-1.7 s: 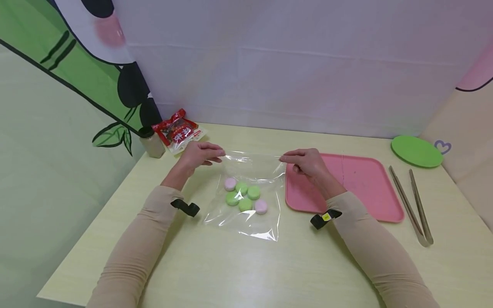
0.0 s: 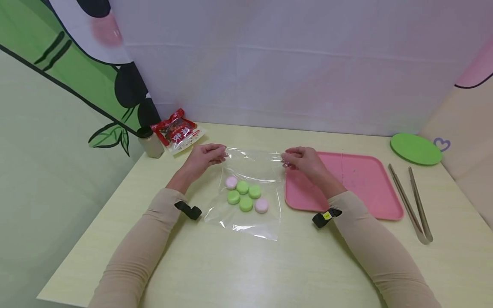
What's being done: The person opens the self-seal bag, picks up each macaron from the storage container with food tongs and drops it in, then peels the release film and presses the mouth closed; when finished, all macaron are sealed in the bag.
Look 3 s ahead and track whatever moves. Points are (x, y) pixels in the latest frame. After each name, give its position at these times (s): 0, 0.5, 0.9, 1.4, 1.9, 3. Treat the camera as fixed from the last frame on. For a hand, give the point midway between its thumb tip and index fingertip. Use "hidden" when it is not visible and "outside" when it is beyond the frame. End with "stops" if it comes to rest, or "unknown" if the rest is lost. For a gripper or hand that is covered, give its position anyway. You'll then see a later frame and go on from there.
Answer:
left hand: (218, 148) (223, 155) (219, 153) (226, 153) (227, 155) (221, 154)

